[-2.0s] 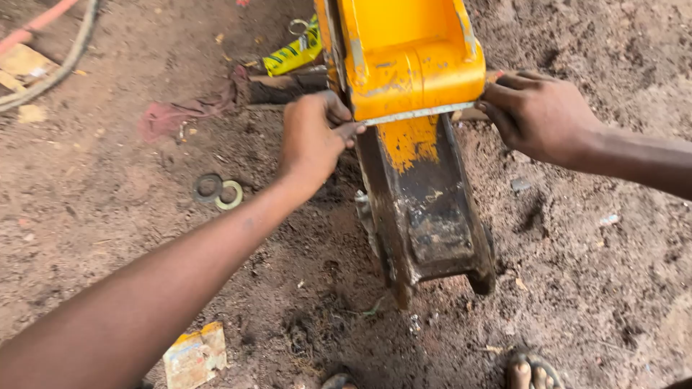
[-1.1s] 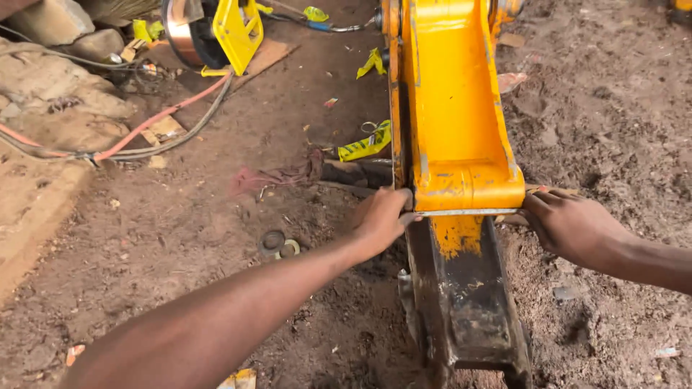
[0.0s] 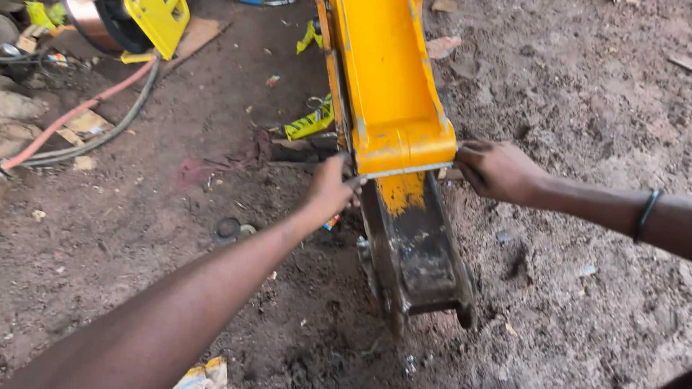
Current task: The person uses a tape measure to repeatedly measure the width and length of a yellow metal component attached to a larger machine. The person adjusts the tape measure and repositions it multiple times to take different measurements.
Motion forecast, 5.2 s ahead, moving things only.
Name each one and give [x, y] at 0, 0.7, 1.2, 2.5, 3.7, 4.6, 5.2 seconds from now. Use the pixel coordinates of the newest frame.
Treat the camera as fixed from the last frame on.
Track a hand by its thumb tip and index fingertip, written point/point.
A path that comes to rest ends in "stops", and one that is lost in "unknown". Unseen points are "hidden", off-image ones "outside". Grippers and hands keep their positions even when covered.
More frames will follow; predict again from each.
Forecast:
left hand: [364, 179]/[361, 171] [355, 175]/[355, 173] [349, 179]/[351, 175] stops
right hand: [462, 167]/[453, 155] [454, 170]/[450, 167] [459, 170]/[464, 176] [453, 169]/[453, 165] [451, 166]/[449, 167] [453, 167]/[444, 164] [453, 168]/[443, 160]

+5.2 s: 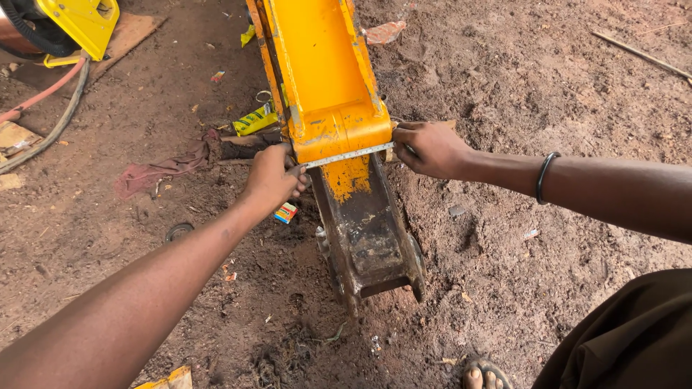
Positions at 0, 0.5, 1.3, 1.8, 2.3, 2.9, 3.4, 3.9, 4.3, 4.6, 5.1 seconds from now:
blue tape measure with white blade: [350, 155] [347, 155] [348, 155] [388, 196] [387, 190] [389, 184] [380, 185] [380, 185] [377, 186] stops
left hand: [301, 168]/[305, 161] [300, 168]/[304, 157] [303, 166]/[298, 159] [313, 206]/[310, 218] [320, 205]/[318, 219] [326, 201]/[326, 210] [330, 196]/[328, 208] [330, 196]/[328, 207] [330, 197]/[327, 207] [331, 198]/[327, 208] [326, 199]/[321, 204]
right hand: [401, 147]/[393, 139] [401, 146]/[394, 139] [398, 149]/[391, 146] [415, 194]/[433, 207] [411, 182]/[428, 194] [411, 179]/[421, 191] [394, 183]/[404, 195] [390, 183]/[402, 197] [390, 184]/[403, 196] [391, 183]/[404, 194] [390, 181]/[406, 191]

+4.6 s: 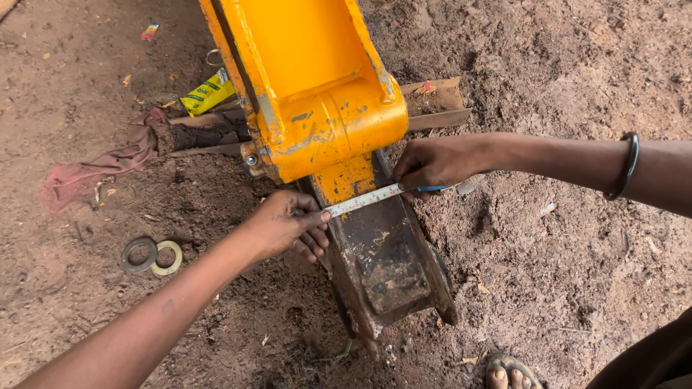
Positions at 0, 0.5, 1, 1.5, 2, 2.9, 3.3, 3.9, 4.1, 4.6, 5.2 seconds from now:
blue tape measure with white blade: [385, 193] [381, 193] [388, 242] [388, 294] [385, 291] [380, 292] [494, 221] [481, 254] [463, 257] [477, 292] [532, 251]
left hand: [328, 216]/[323, 227] [322, 216]/[315, 221] [329, 271]/[328, 269] [339, 316]/[333, 315] [340, 314]/[336, 312] [329, 318]/[330, 318] [311, 320]/[311, 328] [321, 336]/[319, 340] [321, 331]/[322, 329] [337, 325]/[337, 315] outside/[357, 372]
right hand: [406, 187]/[423, 200] [404, 185]/[426, 197] [409, 230]/[422, 242] [412, 288]/[432, 305] [407, 286]/[438, 300] [412, 277]/[435, 294] [508, 218]/[530, 229] [495, 247]/[483, 254] [472, 258]/[475, 265] [452, 284]/[447, 287] [532, 244]/[556, 254]

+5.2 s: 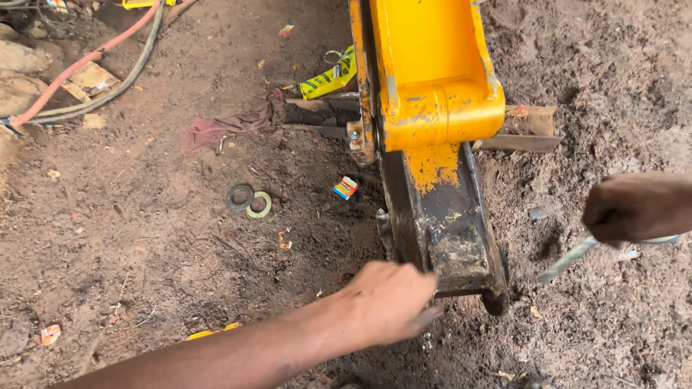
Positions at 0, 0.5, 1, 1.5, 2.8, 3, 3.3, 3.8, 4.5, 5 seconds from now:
blue tape measure with white blade: [589, 244] [521, 278] [538, 224] [622, 203] [560, 215] [583, 229] [556, 234] [531, 252] [501, 266] [506, 268]
left hand: [429, 314]/[409, 299] [414, 296]/[401, 294] [349, 229]/[348, 232] [373, 199]/[359, 198] [368, 208]/[355, 202] [358, 222]/[340, 226] [396, 209]/[380, 208] [376, 256]/[383, 247] [372, 258]/[372, 261] [361, 252]/[364, 237]
right hand: [590, 237]/[614, 249] [523, 292]/[521, 302] [555, 221]/[552, 237] [647, 208]/[635, 216] [595, 216]/[592, 226] [605, 227]/[596, 235] [575, 229]/[576, 239] [523, 267]/[507, 259] [520, 274]/[505, 268] [522, 284]/[502, 275]

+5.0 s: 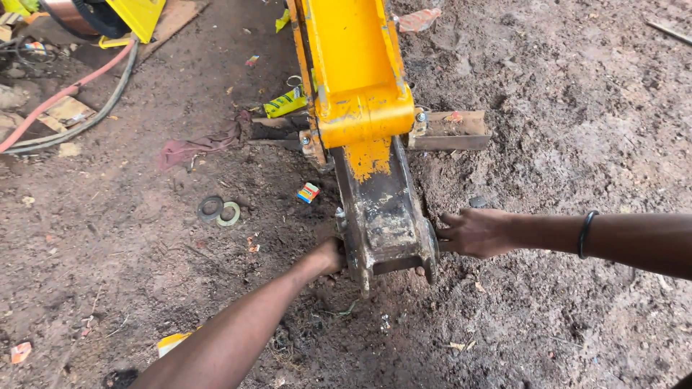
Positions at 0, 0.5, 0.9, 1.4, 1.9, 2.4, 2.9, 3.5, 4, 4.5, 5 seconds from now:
blue tape measure with white blade: [444, 240] hidden hidden hidden [453, 243] [451, 241] [465, 237] [463, 245] [467, 245] hidden hidden
left hand: [331, 245]/[334, 232] [346, 249]/[349, 254] [351, 243]/[357, 246] [353, 244]/[359, 245] [354, 245]/[360, 244] [353, 247]/[359, 245] [349, 249]/[355, 246] [342, 254]/[348, 249] [341, 257]/[345, 253] [341, 262]/[345, 261] [340, 266]/[343, 268]
right hand: [458, 252]/[441, 246] [442, 250]/[447, 246] [455, 245]/[457, 238] [448, 245]/[446, 250] [447, 249]/[450, 252] [458, 241]/[447, 239] [446, 233]/[459, 242] [441, 240]/[447, 251] [438, 241]/[444, 250] [440, 236]/[452, 245] [443, 237]/[451, 246]

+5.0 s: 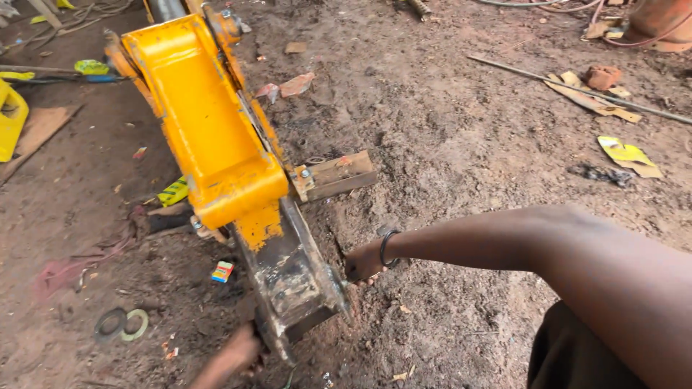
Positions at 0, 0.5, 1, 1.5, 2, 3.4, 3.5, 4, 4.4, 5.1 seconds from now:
blue tape measure with white blade: hidden hidden hidden [367, 272] [363, 275] hidden hidden [362, 287] stops
left hand: [264, 338]/[270, 338] [257, 335]/[266, 326] [260, 331]/[266, 334] [230, 340]/[237, 347] [246, 338]/[253, 337] [259, 331]/[258, 332] [259, 331]/[258, 330] [253, 336]/[249, 326] [249, 335]/[250, 328] [248, 340]/[246, 325]
right hand: [354, 279]/[363, 286] [350, 286]/[356, 293] [349, 289]/[353, 294] [376, 264]/[386, 272] [375, 268]/[387, 274] [345, 291]/[353, 297] [345, 291]/[350, 296] [341, 290]/[346, 296] [344, 287]/[351, 294] [341, 292]/[342, 294]

